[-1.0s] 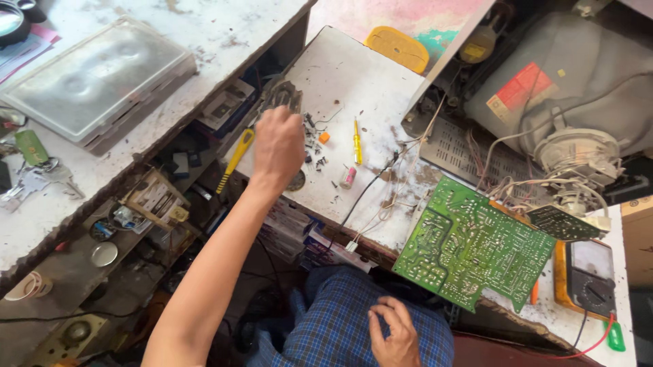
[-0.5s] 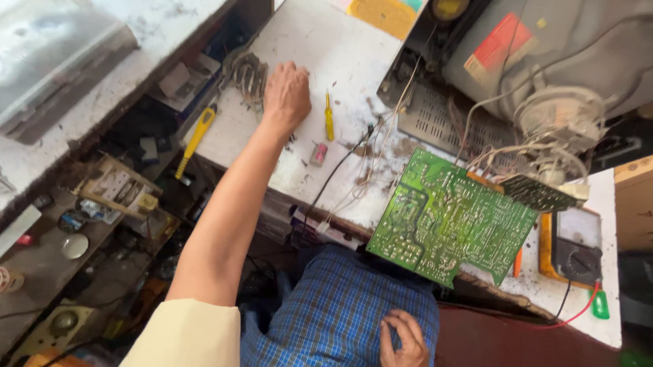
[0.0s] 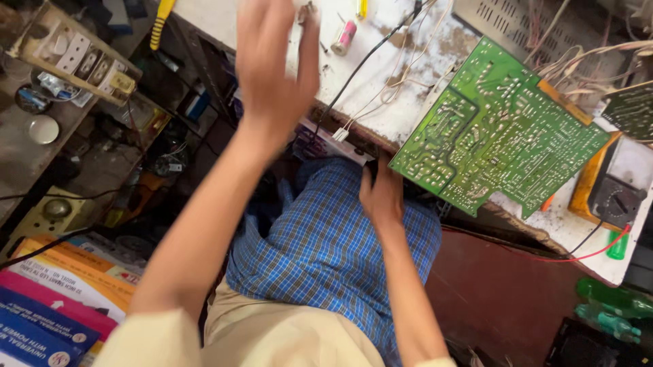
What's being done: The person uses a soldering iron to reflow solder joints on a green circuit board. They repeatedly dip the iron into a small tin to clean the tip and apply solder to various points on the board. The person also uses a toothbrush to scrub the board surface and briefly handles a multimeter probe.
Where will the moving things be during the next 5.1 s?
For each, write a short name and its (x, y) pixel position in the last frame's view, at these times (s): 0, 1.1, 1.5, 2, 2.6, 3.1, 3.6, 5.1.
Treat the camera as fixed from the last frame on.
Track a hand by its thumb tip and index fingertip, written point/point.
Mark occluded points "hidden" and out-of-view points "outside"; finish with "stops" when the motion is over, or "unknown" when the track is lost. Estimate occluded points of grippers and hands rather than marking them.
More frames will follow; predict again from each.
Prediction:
blue-handled wire cutters: hidden hidden hidden (396, 187) (390, 189) (438, 243) (441, 273) (434, 262)
wooden tool drawer: (347, 146) (358, 170) stops
right hand: (362, 160)/(378, 132) (382, 170)/(386, 163) (369, 151)/(389, 145) (382, 192)/(390, 184) (377, 185)/(383, 181) (456, 240)/(442, 235) (465, 269)/(444, 269) (452, 249)/(439, 253)

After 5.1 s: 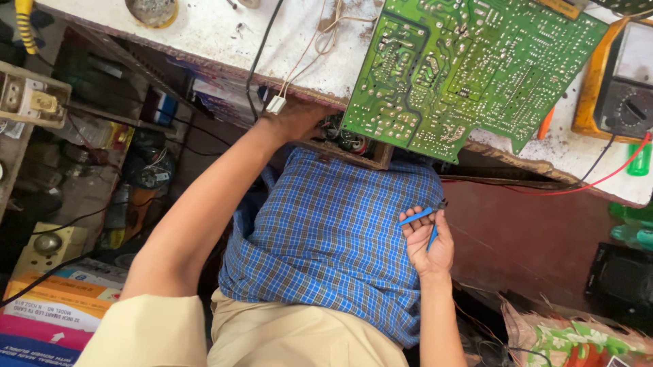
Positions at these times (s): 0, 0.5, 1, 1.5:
left hand: (336, 133)/(356, 103) (363, 104)/(362, 73) (350, 97)/(351, 68) (286, 146)/(298, 126)

